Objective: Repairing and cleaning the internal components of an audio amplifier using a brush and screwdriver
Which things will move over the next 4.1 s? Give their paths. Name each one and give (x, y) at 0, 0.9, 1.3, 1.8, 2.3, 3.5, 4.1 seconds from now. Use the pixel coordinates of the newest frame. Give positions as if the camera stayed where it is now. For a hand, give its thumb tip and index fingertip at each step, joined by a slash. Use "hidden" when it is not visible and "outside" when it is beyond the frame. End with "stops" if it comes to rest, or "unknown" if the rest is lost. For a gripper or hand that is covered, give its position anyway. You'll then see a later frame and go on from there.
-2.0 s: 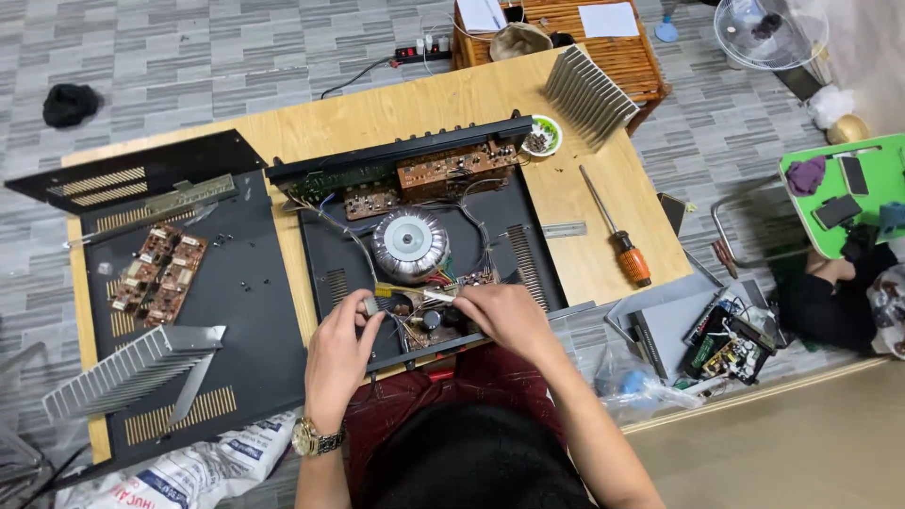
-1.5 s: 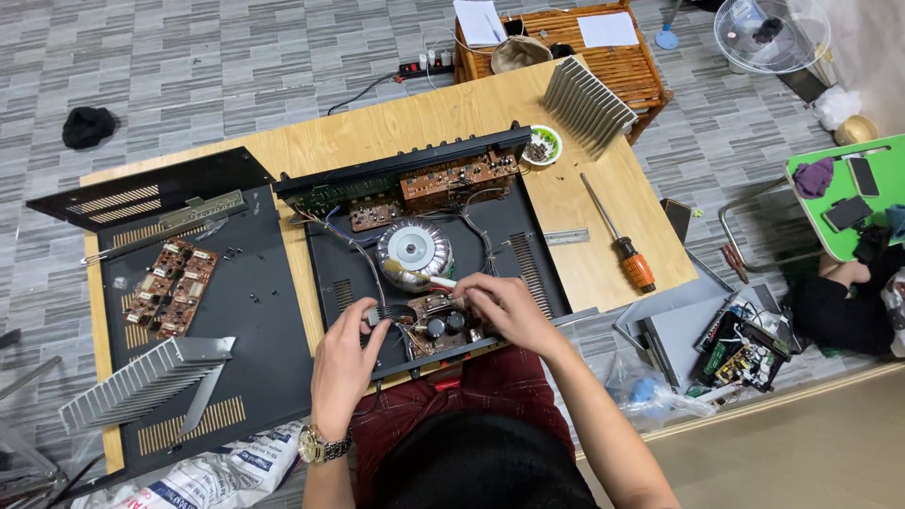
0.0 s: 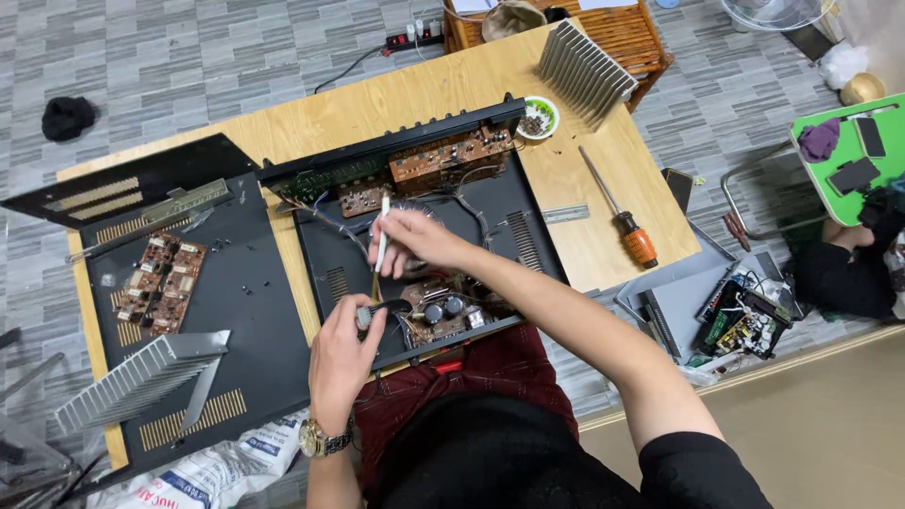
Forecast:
white-handled brush with yellow head: (380, 252) (390, 253) (397, 242) (402, 243) (393, 246) (369, 245) (374, 259)
left hand: (382, 313)/(371, 309) (379, 315)/(372, 310) (377, 314)/(370, 306) (374, 311)/(368, 301) (373, 312)/(368, 302) (365, 314)/(365, 304) (353, 315)/(360, 299)
right hand: (379, 222)/(376, 240) (377, 226)/(383, 251) (389, 210)/(388, 236) (385, 212)/(390, 237) (375, 214)/(383, 240) (345, 209)/(356, 236) (343, 232)/(359, 253)

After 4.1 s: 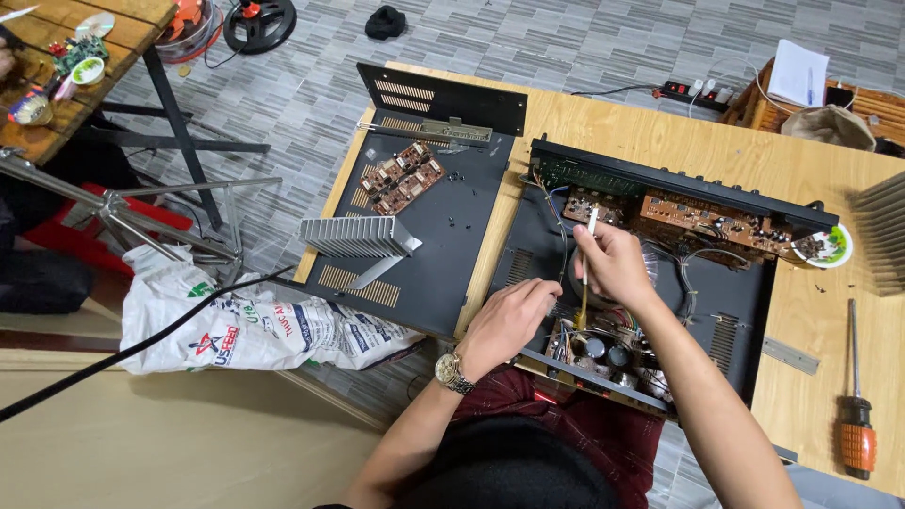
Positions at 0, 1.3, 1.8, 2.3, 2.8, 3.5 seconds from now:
white-handled brush with yellow head: (587, 266) (578, 250) (581, 258) (578, 255) (587, 256) (574, 254)
grey ribbon cable connector: (549, 298) (542, 301) (541, 306) (527, 305) (518, 298) (526, 304)
left hand: (549, 299)/(561, 291) (566, 309)/(557, 296) (565, 322)/(563, 298) (559, 323)/(559, 295) (556, 318)/(554, 295) (565, 324)/(558, 298)
right hand: (578, 228)/(577, 253) (585, 222)/(573, 232) (581, 226)/(572, 237) (581, 225)/(569, 227) (589, 223)/(580, 238) (582, 227)/(574, 225)

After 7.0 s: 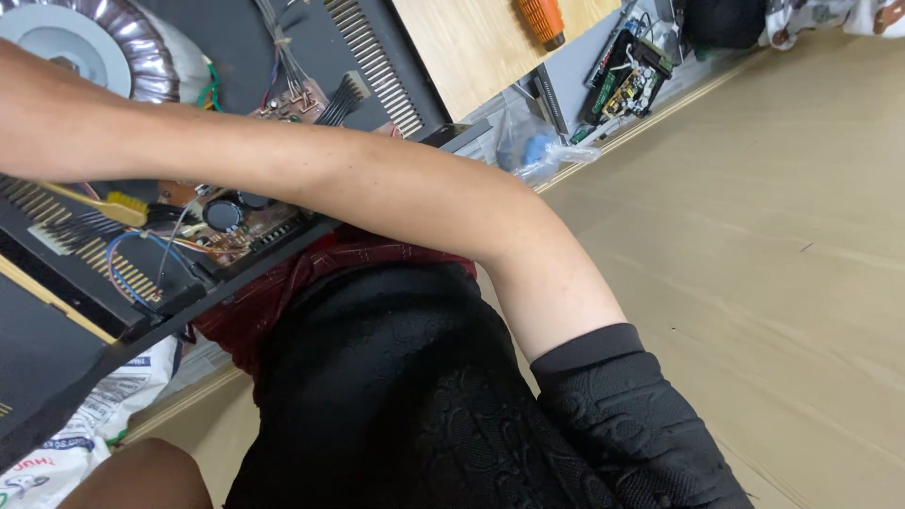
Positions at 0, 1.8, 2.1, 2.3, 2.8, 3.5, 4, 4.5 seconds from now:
white-handled brush with yellow head: hidden (63, 187) (48, 176) (20, 175) outside (208, 270) (193, 317) (420, 144)
grey ribbon cable connector: (51, 239) (51, 239) (51, 239) (51, 239) (51, 239) (103, 252) (110, 248) (75, 253)

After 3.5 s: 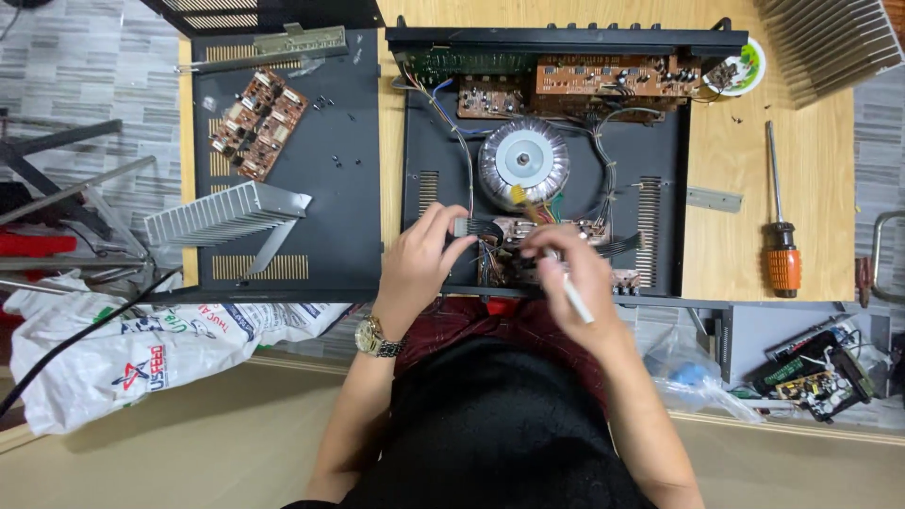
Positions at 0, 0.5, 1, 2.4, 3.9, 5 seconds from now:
white-handled brush with yellow head: (554, 262) (514, 281) (716, 274) (736, 232) (698, 256) (691, 235)
grey ribbon cable connector: (633, 242) (633, 242) (633, 242) (607, 232) (594, 215) (587, 219)
left hand: (474, 240)/(465, 216) (475, 239)/(469, 215) (472, 228)/(466, 212) (604, 239)/(605, 244) (591, 218)/(599, 219) (581, 218)/(591, 218)
right hand: (548, 261)/(532, 247) (486, 280)/(481, 268) (726, 266)/(703, 244) (737, 223)/(698, 231) (696, 231)/(671, 240) (711, 240)/(660, 211)

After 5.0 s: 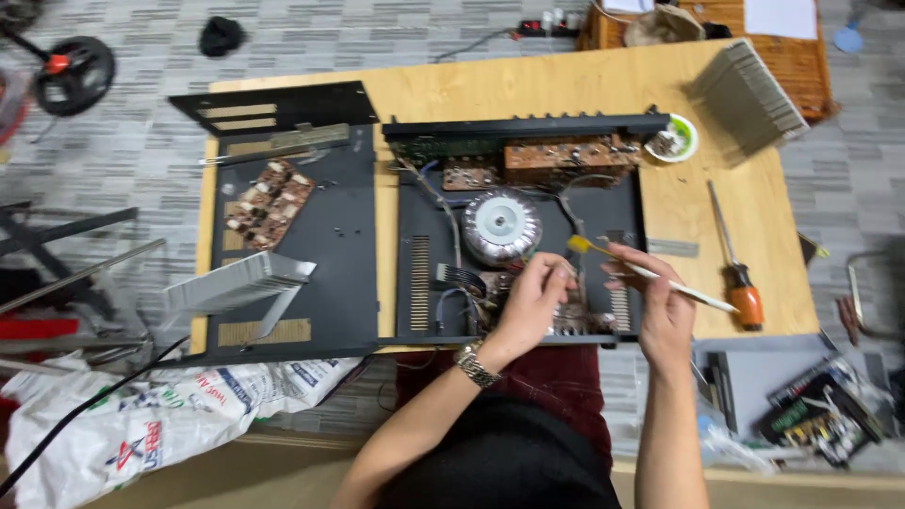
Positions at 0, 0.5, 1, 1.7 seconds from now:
white-handled brush with yellow head: (651, 276) (644, 310) (622, 328) (643, 319)
left hand: (558, 269)/(568, 269) (573, 280)/(575, 280) (570, 281)/(571, 283) (578, 283)/(576, 287)
right hand: (666, 279)/(624, 258) (638, 305)/(611, 301) (605, 324)/(591, 321) (626, 316)/(610, 316)

